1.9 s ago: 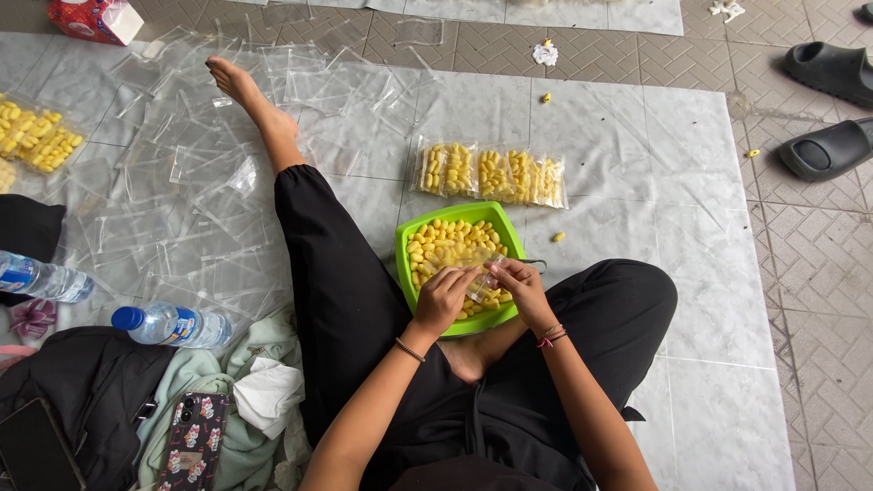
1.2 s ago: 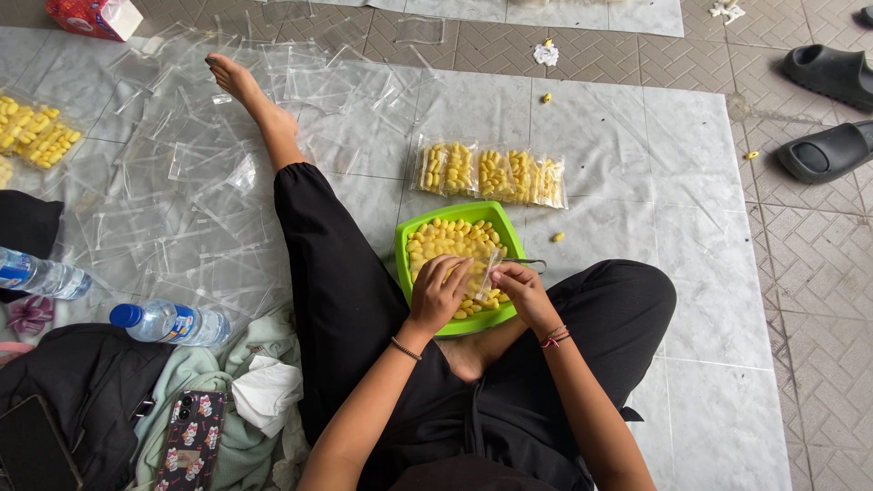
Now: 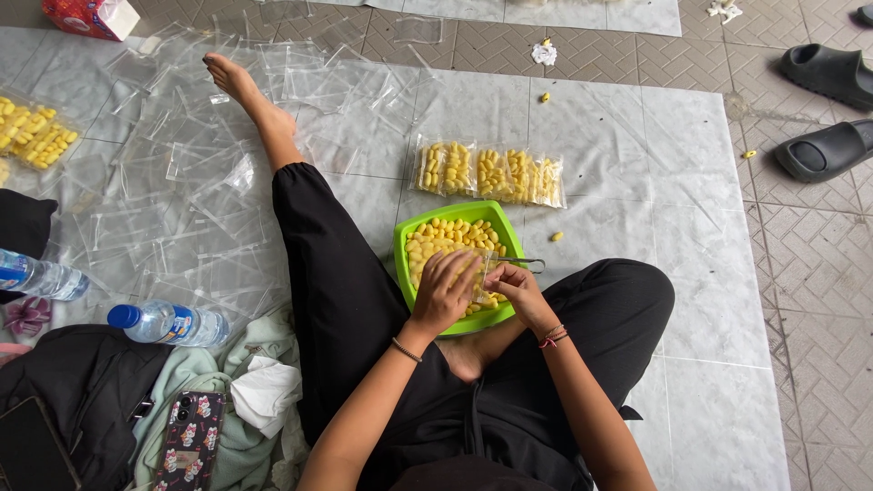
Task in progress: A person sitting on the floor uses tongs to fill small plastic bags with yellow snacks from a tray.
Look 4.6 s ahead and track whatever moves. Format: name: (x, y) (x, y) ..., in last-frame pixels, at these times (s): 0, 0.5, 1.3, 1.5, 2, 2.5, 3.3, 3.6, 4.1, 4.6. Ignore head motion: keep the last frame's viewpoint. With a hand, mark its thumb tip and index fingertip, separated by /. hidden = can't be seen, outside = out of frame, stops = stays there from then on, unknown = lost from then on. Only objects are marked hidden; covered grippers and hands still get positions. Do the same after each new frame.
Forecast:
small clear plastic bag: (456, 266) (457, 284) (441, 270) (441, 268) (442, 268) (461, 285) stops
left hand: (474, 274)/(484, 254) (462, 277)/(452, 296) (484, 286)/(490, 262) (482, 286)/(493, 259) (485, 288)/(495, 260) (488, 294)/(485, 275) (477, 286)/(473, 258) (479, 291)/(476, 262) (478, 289)/(476, 261) (477, 286)/(472, 257)
right hand: (485, 284)/(485, 279) (477, 288)/(479, 287) (482, 284)/(483, 285) (481, 285)/(481, 285) (481, 286)/(482, 284) (487, 287)/(489, 289) outside (673, 385)/(663, 392) (710, 393)/(699, 402) (716, 407)/(704, 418)

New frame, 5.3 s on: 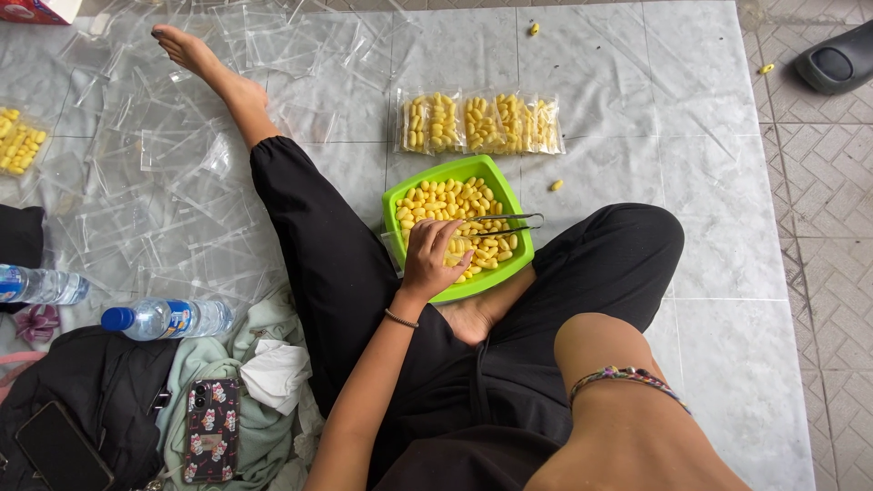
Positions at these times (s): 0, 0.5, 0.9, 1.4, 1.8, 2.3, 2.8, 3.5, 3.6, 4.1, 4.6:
small clear plastic bag: (445, 245) (444, 241) (443, 242) (448, 231) (453, 227) (453, 212) (459, 208) (429, 221) (429, 223) (416, 226) (407, 223)
metal tongs: (502, 224) (502, 224) (502, 224) (502, 224) (502, 224) (502, 224) (502, 224) (502, 224) (502, 224) (484, 236) (474, 245)
left hand: (469, 248)/(461, 220) (467, 244)/(459, 218) (473, 239)/(454, 209) (454, 238)/(453, 200) (477, 242)/(450, 205) (448, 226)/(443, 216) (437, 218)/(433, 209) (453, 223)/(452, 227) (448, 222)/(442, 237) (419, 215)/(425, 233) (410, 213)/(419, 227)

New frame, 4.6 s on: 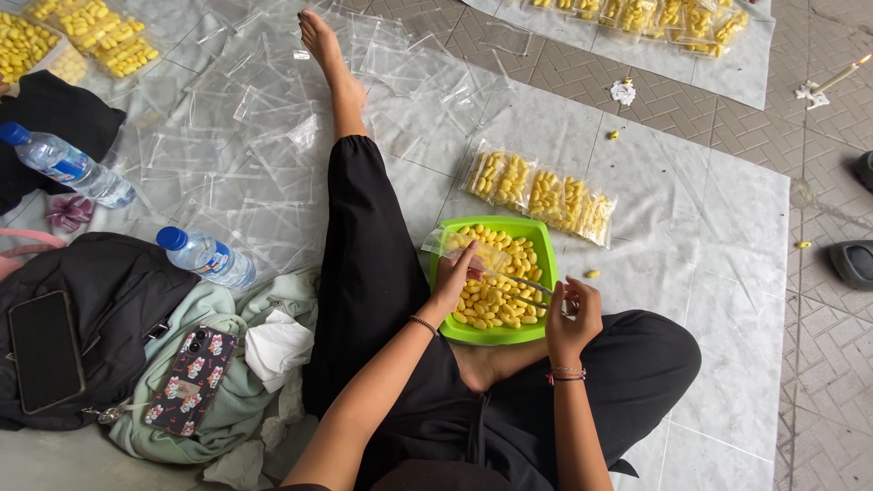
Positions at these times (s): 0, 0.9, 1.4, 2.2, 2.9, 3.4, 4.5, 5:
small clear plastic bag: (467, 252) (467, 253) (470, 254) (470, 258) (469, 259) (470, 260) (482, 265) (471, 258)
metal tongs: (528, 292) (518, 309) (538, 307) (557, 312) (566, 314) (564, 309) (567, 306) (579, 308)
left hand: (474, 245)/(475, 261) (474, 242)/(477, 260) (473, 245)/(476, 261) (474, 247)/(479, 263) (474, 248)/(479, 264) (475, 248)/(478, 265) (497, 264)/(493, 277) (479, 253)/(482, 263)
right hand: (561, 282)/(566, 276) (498, 305)/(509, 289) (515, 290)/(524, 295) (532, 297)/(540, 301) (539, 295)/(541, 297) (541, 294)/(542, 296) (556, 293)/(550, 294) (563, 292)/(562, 295)

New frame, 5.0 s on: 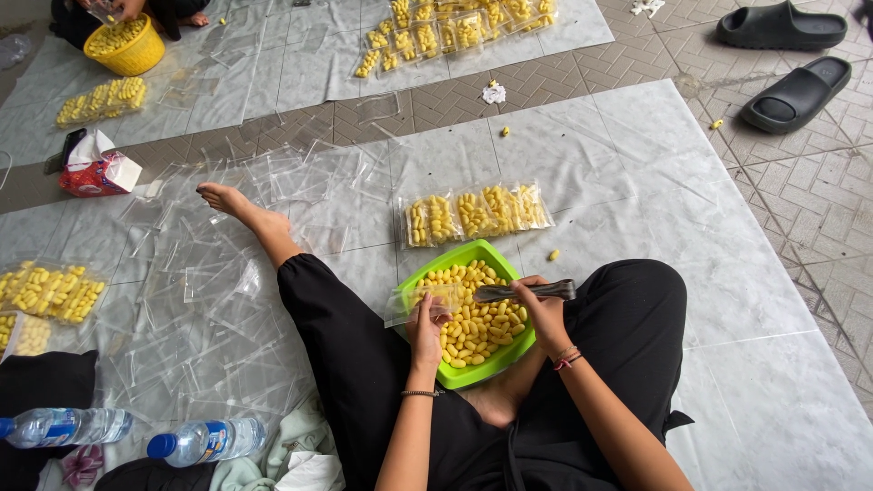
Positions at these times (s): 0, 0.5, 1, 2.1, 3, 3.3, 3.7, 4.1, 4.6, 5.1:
small clear plastic bag: (426, 301) (430, 303) (427, 302) (429, 301) (431, 300) (445, 303) (444, 302) (434, 299) stops
metal tongs: (525, 291) (514, 301) (526, 287) (524, 289) (524, 288) (506, 296) (510, 295) (526, 287) (510, 302) (510, 305)
left hand: (428, 293)/(437, 299) (432, 293)/(444, 299) (427, 294)/(441, 300) (430, 293)/(441, 298) (431, 292)/(443, 297) (463, 297)/(467, 307) (457, 296)/(461, 305) (433, 293)/(444, 297) stops
right hand: (510, 284)/(514, 287) (491, 299)/(497, 298) (525, 273)/(522, 283) (516, 279)/(515, 285) (520, 274)/(519, 283) (500, 288)/(499, 292) (505, 287)/(503, 286) (522, 280)/(518, 276) (483, 303)/(491, 303) (485, 304)/(494, 306)

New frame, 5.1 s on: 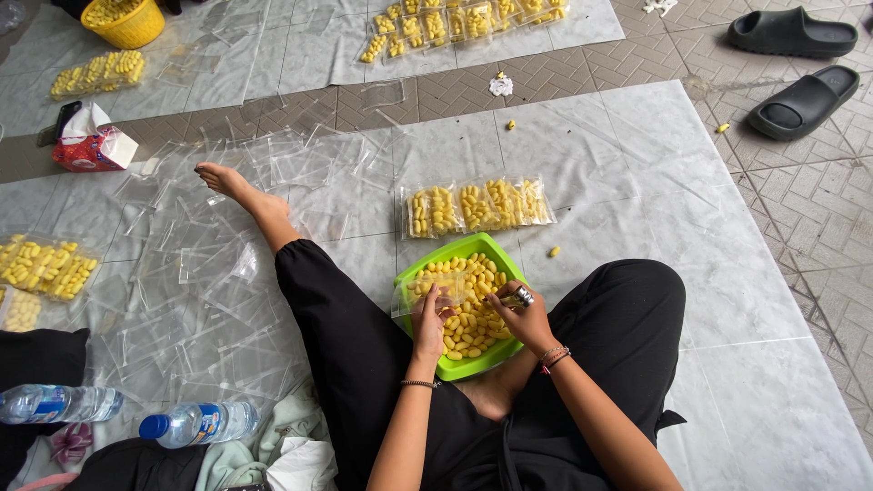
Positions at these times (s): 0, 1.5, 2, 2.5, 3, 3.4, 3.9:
metal tongs: (513, 300) (527, 285) (525, 287) (511, 291) (513, 300) (523, 287) (512, 293)
left hand: (433, 284)/(443, 287) (451, 287)/(454, 293) (445, 287)/(452, 298) (450, 287)/(457, 295) (439, 286)/(448, 291) (437, 286)/(447, 292) (459, 291)/(465, 299)
right hand: (488, 298)/(497, 301) (530, 269)/(527, 276) (525, 271)/(522, 280) (503, 282)/(502, 281) (485, 300)/(495, 298) (509, 280)/(512, 285) (505, 281)/(506, 290)

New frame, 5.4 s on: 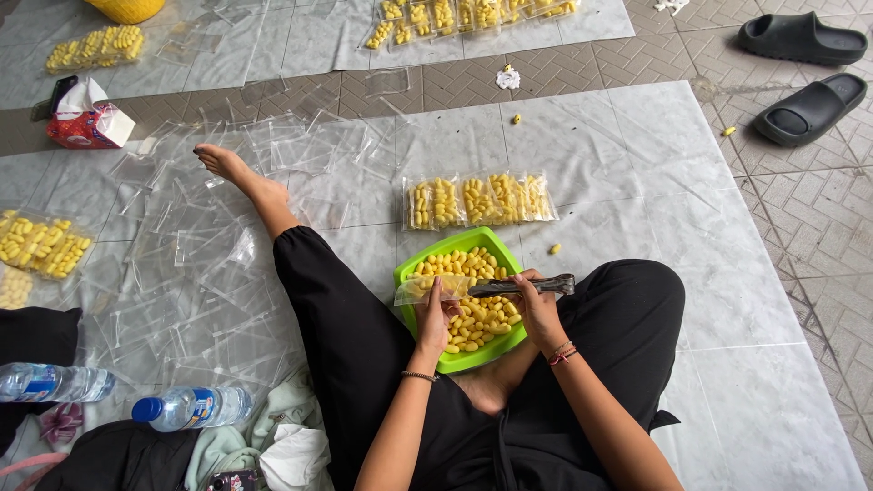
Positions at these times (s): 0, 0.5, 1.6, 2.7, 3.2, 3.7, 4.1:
right hand: (517, 272)/(516, 280) (519, 272)/(517, 281) (529, 270)/(524, 273) (531, 265)/(527, 276) (511, 278)/(508, 275) (482, 296)/(489, 298) (493, 291)/(503, 293)

